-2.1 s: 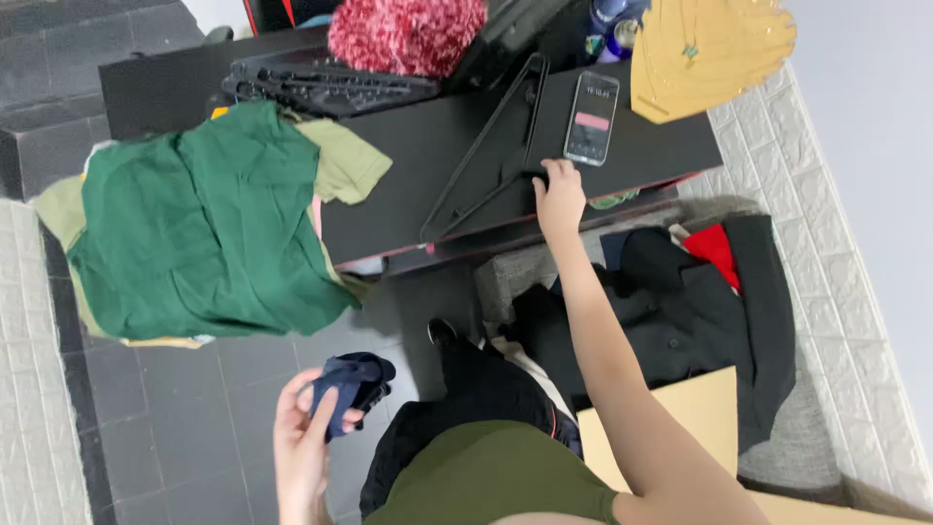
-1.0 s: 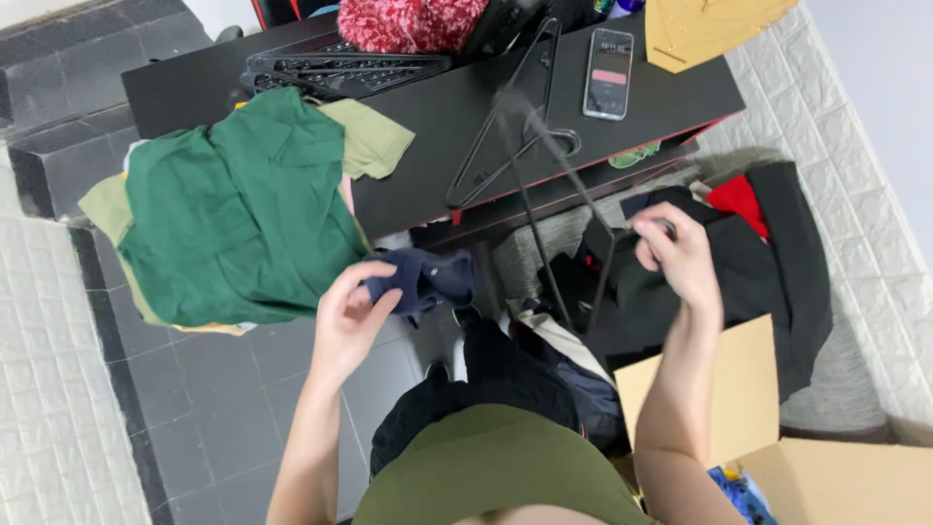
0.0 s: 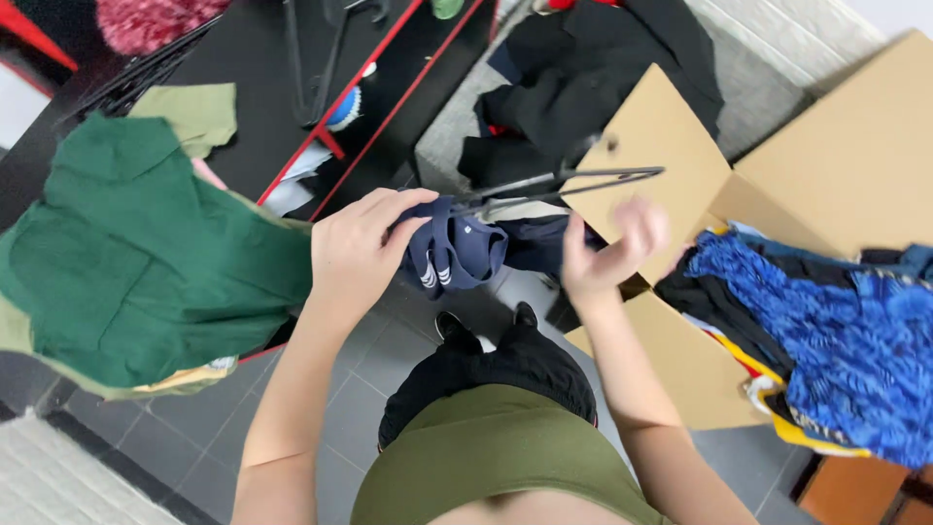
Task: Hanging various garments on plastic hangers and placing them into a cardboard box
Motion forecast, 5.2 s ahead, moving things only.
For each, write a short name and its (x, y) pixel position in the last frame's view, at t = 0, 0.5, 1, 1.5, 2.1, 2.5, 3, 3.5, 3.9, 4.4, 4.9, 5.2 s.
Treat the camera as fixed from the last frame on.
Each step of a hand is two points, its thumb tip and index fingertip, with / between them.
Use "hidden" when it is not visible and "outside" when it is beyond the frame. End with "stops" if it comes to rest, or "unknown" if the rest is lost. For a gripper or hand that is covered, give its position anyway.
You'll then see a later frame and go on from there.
navy tank top with white lettering: (455, 248) (531, 250) (600, 264) (652, 264) (705, 272) (722, 274) (743, 270) (750, 276) (739, 269) (794, 259) (876, 261) (848, 300)
black plastic hanger: (547, 187) (825, 256) outside outside outside outside outside outside outside outside outside outside
left hand: (427, 212)/(434, 194) (559, 228)/(577, 213) (608, 221)/(622, 208) (667, 227)/(682, 216) (721, 237)/(740, 226) (778, 221)/(782, 211) (831, 164)/(861, 165) (827, 176)/(831, 158) (822, 142)/(814, 134) (789, 222)/(791, 190) (869, 189)/(882, 182) (912, 241)/(914, 232)
right hand: (575, 209)/(625, 210) (587, 233)/(591, 234) (799, 262)/(811, 241) (871, 259)/(883, 234) outside outside outside outside outside outside outside outside

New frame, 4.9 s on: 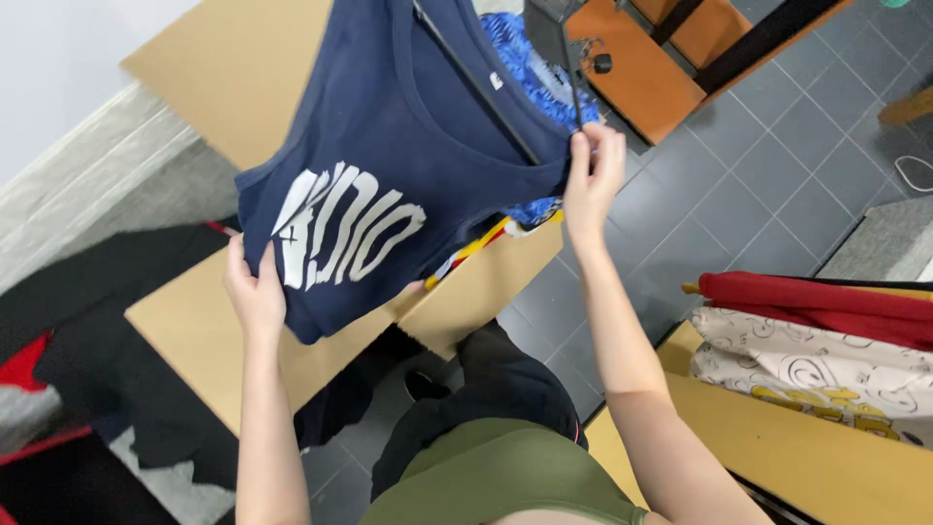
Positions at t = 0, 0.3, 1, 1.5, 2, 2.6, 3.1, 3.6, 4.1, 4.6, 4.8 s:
navy tank top with white lettering: (382, 175) (441, 150) (467, 155) (438, 164) stops
black plastic hanger: (525, 66) outside (556, 14) (499, 69) hidden hidden hidden hidden hidden hidden hidden
left hand: (269, 245)/(264, 231) (355, 166)/(347, 156) (448, 264)/(445, 260) (469, 290)/(475, 279) (380, 496)/(388, 473) outside outside outside outside outside outside
right hand: (582, 135)/(582, 131) (569, 116)/(572, 116) (577, 132)/(597, 119) (396, 323)/(392, 322) outside outside outside outside outside outside outside

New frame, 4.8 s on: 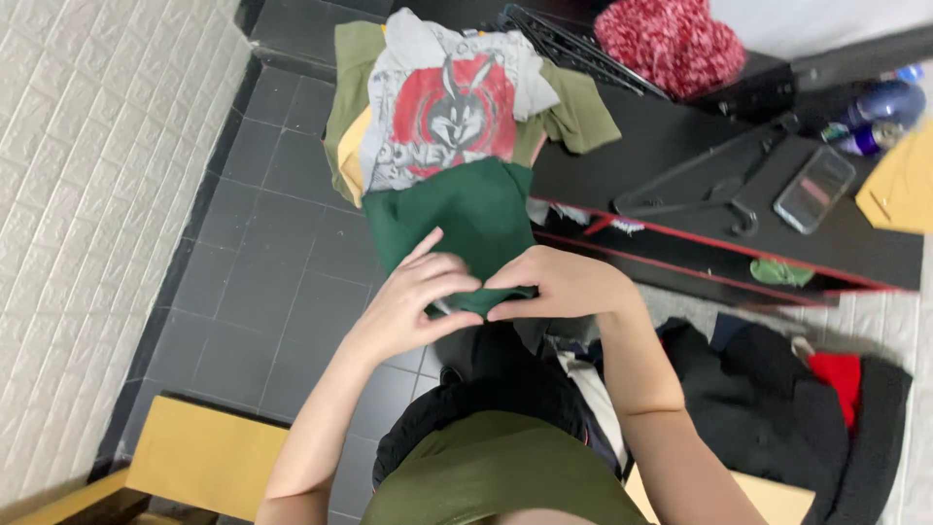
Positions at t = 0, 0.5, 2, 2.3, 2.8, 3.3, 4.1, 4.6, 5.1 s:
dark green T-shirt: (455, 233) (504, 327) (514, 280) (525, 265) (546, 267) (522, 340) (610, 436) (591, 497) outside
black plastic hanger: (710, 175) (710, 175) (747, 172) (766, 223) (699, 350) (659, 413) outside outside outside
left hand: (483, 319)/(479, 289) (435, 318)/(448, 304) (564, 240)/(566, 253) (563, 227)/(570, 227) (573, 263)/(582, 265) (571, 343)/(568, 330) (694, 513)/(688, 481) outside outside
right hand: (492, 311)/(464, 304) (590, 316)/(582, 308) (744, 218)/(748, 212) (783, 282)/(784, 268) (743, 349)/(754, 356) (690, 411)/(692, 423) outside (633, 515)/(644, 496) outside

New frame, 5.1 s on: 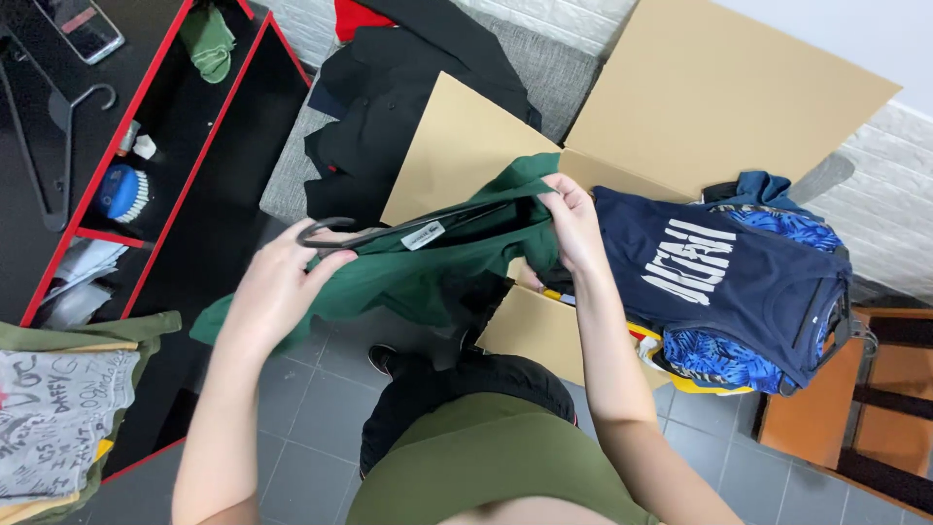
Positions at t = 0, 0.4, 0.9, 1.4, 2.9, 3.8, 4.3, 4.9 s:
dark green T-shirt: (415, 270) (418, 262) (454, 226) (493, 229) (715, 250) (699, 258) (699, 258) hidden
black plastic hanger: (401, 230) (430, 211) (465, 162) (542, 168) (885, 294) (887, 309) hidden hidden
left hand: (357, 254)/(358, 242) (411, 224)/(409, 201) (349, 145)/(362, 142) (440, 123)/(440, 111) (613, 307)/(618, 315) (549, 312)/(551, 314) (356, 388)/(356, 384) (308, 470)/(304, 467)
right hand: (541, 191)/(539, 189) (482, 208)/(484, 198) (561, 177)/(566, 167) (640, 272)/(638, 264) (843, 337)/(831, 347) (722, 302)/(719, 303) (502, 265)/(499, 261) (217, 315)/(215, 312)

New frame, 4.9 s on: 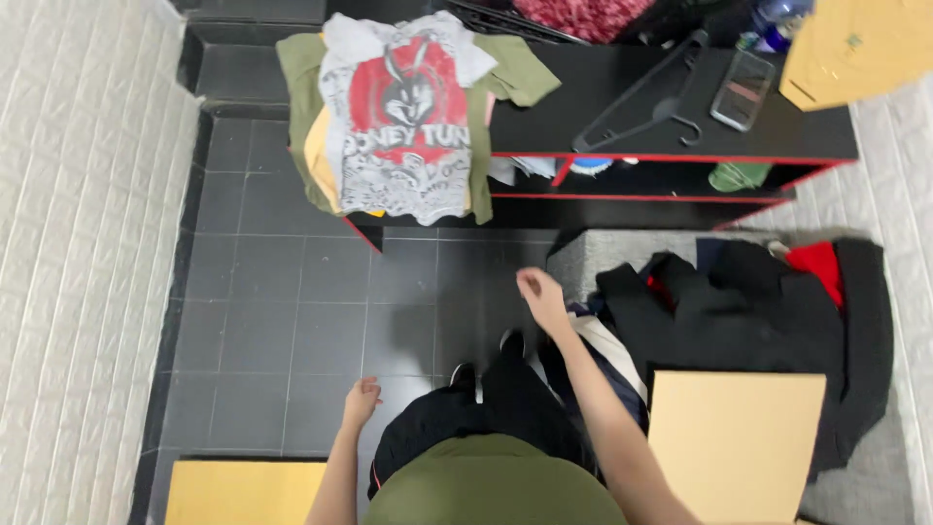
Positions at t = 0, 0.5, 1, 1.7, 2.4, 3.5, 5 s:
grey Looney Tunes T-shirt: (405, 117) (404, 102) (385, 65) (427, 119) (523, 164) (526, 177) (552, 285)
black plastic hanger: (653, 99) (653, 99) (653, 99) (653, 99) (653, 99) (646, 139) (615, 338)
left hand: (381, 385)/(379, 376) (384, 352)/(380, 354) (395, 101)/(419, 117) (491, 162)/(485, 160) (475, 162)/(468, 171) (501, 159)/(515, 168) (542, 287)/(588, 297)
right hand: (517, 280)/(516, 275) (467, 74)/(480, 90) (428, 118)/(437, 126) (439, 97)/(437, 81) (559, 153)/(553, 145) (624, 186)/(637, 184) (631, 353)/(654, 386)

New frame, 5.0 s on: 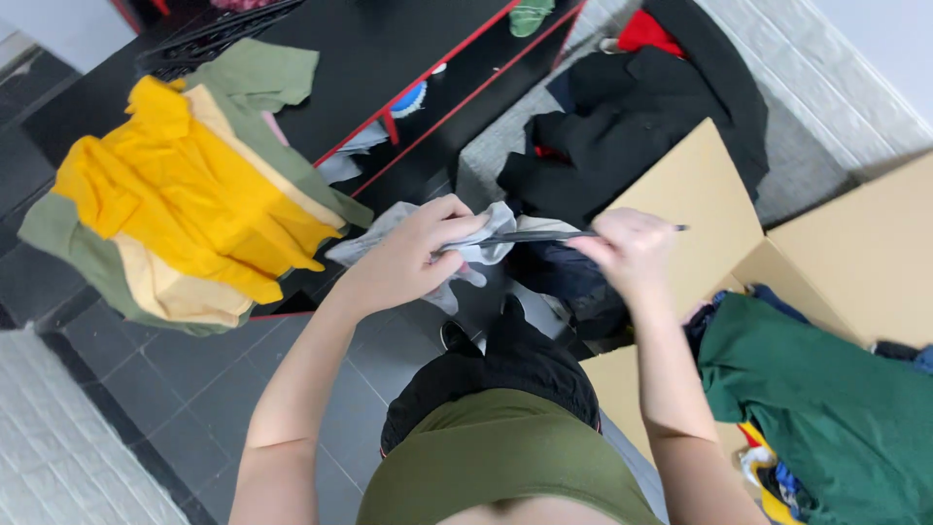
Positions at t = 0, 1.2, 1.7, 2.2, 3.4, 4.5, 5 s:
grey Looney Tunes T-shirt: (459, 245) (704, 334) (698, 361) (751, 367) (887, 321) (906, 437) (900, 433)
black plastic hanger: (547, 235) (862, 346) (742, 343) (807, 352) outside outside outside
left hand: (454, 252)/(496, 227) (785, 330)/(769, 319) (707, 345)/(685, 335) (756, 343)/(733, 332) (797, 243)/(834, 191) (770, 394)/(767, 398) (780, 402)/(781, 409)
right hand: (567, 235)/(604, 245) (717, 344)/(756, 329) (815, 348)/(815, 339) (801, 358)/(811, 341) outside outside outside

